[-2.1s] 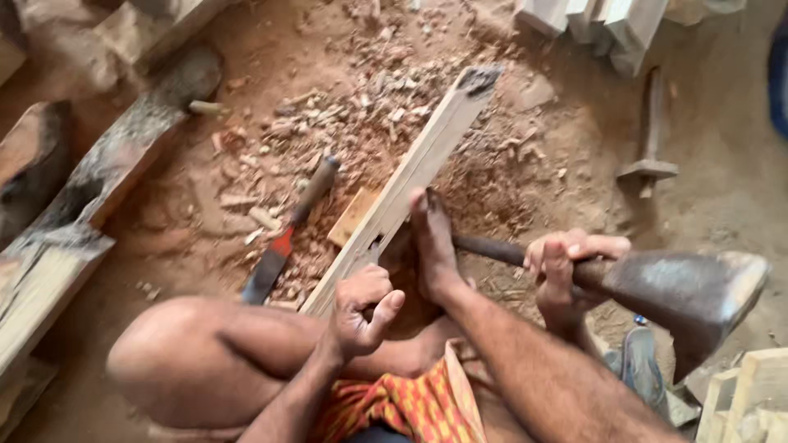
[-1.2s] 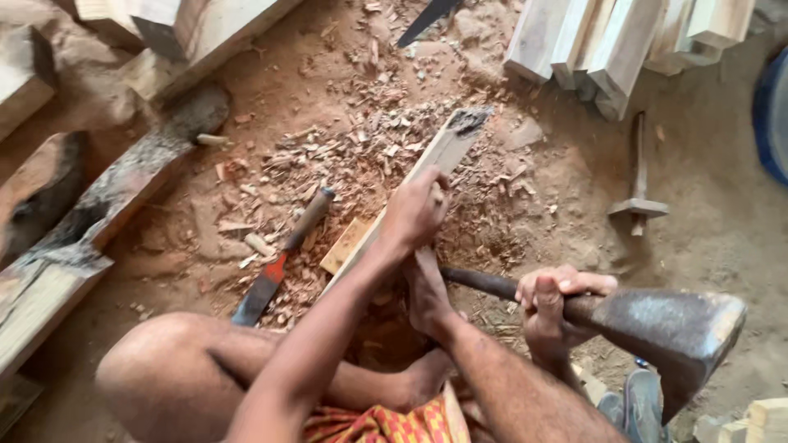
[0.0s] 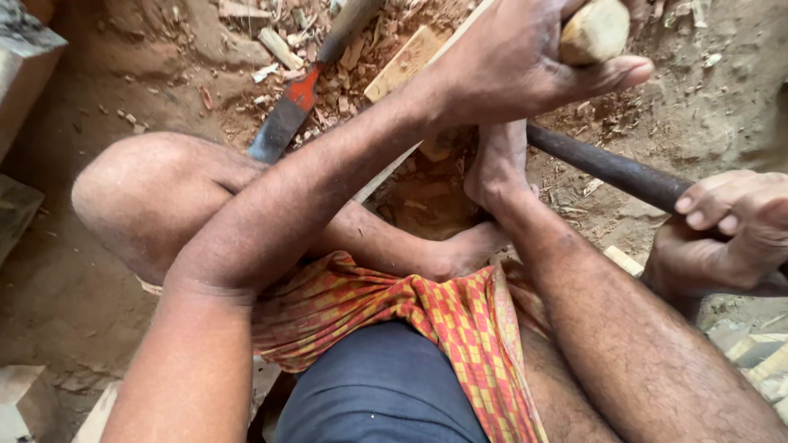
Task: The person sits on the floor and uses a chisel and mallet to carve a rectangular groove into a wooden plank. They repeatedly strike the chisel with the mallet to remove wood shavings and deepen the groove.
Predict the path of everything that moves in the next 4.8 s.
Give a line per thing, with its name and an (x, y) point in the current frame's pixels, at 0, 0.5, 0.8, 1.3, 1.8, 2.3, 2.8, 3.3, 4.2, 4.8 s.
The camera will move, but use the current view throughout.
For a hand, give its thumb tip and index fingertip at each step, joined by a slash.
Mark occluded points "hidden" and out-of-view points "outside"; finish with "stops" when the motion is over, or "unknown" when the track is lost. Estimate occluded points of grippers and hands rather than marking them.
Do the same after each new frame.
narrow chisel with wooden handle: (591, 34) (599, 45) (605, 46) (552, 87) (539, 83) (527, 79) (514, 75) (489, 87) hidden hidden
iron adze with dark handle, used as a mallet: (677, 197) (679, 191) (706, 184) (734, 128) (610, 100) (590, 119) outside (715, 204) (729, 204) (725, 191)
left hand: (644, 76)/(602, 38) (641, 97)/(622, 50) (640, 105)/(618, 48) (577, 129)/(565, 86) (539, 105)/(577, 65) (519, 113)/(546, 73) (556, 94)/(529, 92) (519, 82)/(491, 116) (526, 62)/(494, 111) outside
right hand: (483, 107)/(486, 91) (482, 111)/(489, 96) (480, 111)/(490, 96) (475, 118)/(487, 105) (580, 138)/(612, 104) (591, 135)/(629, 118) (684, 144)/(726, 133) (529, 64)/(486, 68) (490, 64)/(487, 60) (632, 144)/(672, 146)

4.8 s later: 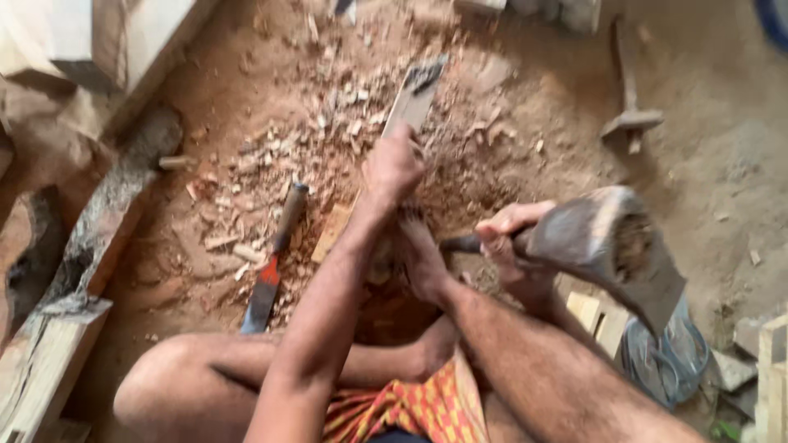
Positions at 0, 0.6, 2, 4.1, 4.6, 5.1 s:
narrow chisel with wooden handle: hidden (236, 297) (283, 258) hidden hidden hidden
iron adze with dark handle, used as a mallet: (560, 240) (555, 235) (613, 236) (540, 247) (539, 244) (530, 231)
left hand: (425, 161)/(412, 157) (313, 303)/(298, 277) (347, 245)/(338, 242) unknown
right hand: (488, 233)/(512, 225) (479, 225)/(506, 219) (395, 209)/(395, 195) (389, 228)/(424, 186) (396, 221)/(408, 190) (548, 209)/(550, 220)

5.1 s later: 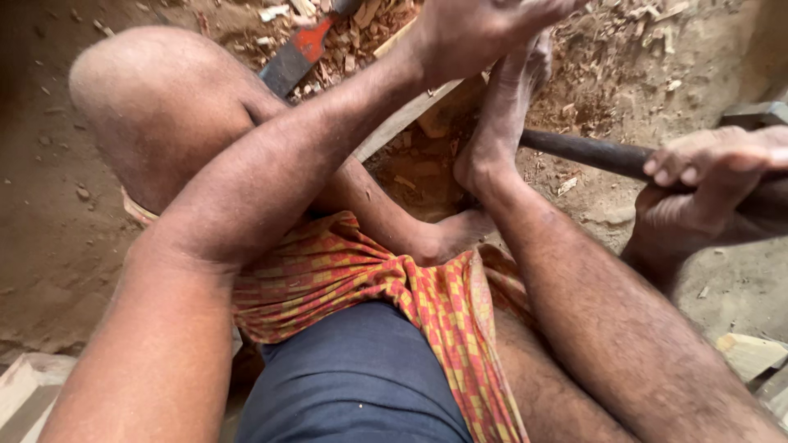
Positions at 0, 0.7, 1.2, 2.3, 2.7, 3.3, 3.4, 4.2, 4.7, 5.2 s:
narrow chisel with wooden handle: hidden (535, 0) hidden (519, 47) (505, 84) (503, 62) (502, 62) (504, 59) (493, 95) (342, 9)
iron adze with dark handle, used as a mallet: (677, 169) outside (586, 60) (713, 166) (716, 164) (712, 151) (709, 149) (690, 166) (676, 169) (687, 156)
left hand: (571, 10)/(581, 2) (571, 32)/(547, 18) (538, 56)/(555, 32) (542, 36)/(545, 4) (529, 67)/(519, 60) (543, 105)/(511, 77) (544, 99)/(509, 75) (536, 92)/(518, 83) (536, 108)/(512, 112) (435, 76)/(440, 16)
right hand: (740, 154)/(711, 168) (578, 89)/(616, 50) (556, 106)/(566, 85) (643, 120)/(648, 123) (628, 110)/(671, 114) (638, 104)/(681, 108) (637, 104)/(680, 108) (636, 120)/(663, 123) (620, 126)/(645, 127) (620, 114)/(650, 109)

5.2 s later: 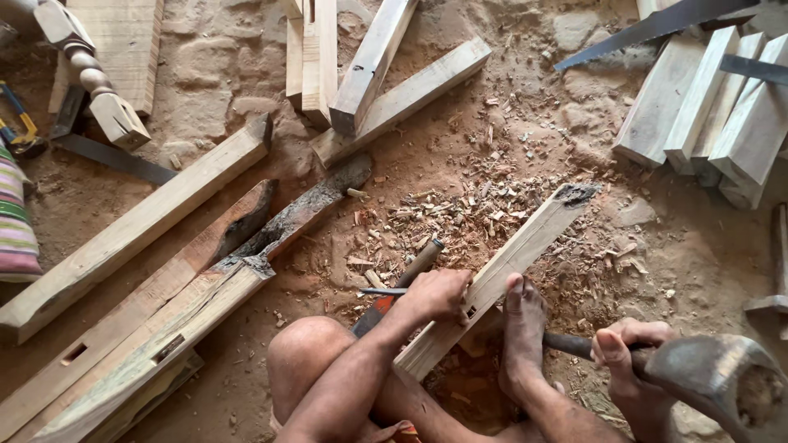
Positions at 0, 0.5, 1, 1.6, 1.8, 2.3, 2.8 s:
narrow chisel with wooden handle: (404, 292) (400, 302) (402, 304) (389, 307) (387, 304) (479, 275) (459, 271)
iron adze with dark handle, used as a mallet: (671, 365) (673, 369) (669, 363) (670, 379) (678, 382) (685, 388) (754, 419)
left hand: (470, 322)/(466, 285) (472, 310)/(464, 288) (469, 311)/(465, 283) (461, 311)/(464, 281) (458, 310)/(465, 282) (501, 286)/(489, 267) (469, 243)/(465, 251)
right hand: (602, 338)/(622, 332) (593, 337)/(612, 337) (594, 335)/(613, 332) (594, 343)/(612, 345) (598, 344)/(617, 345) (608, 348)/(627, 349) (516, 297)/(530, 285)

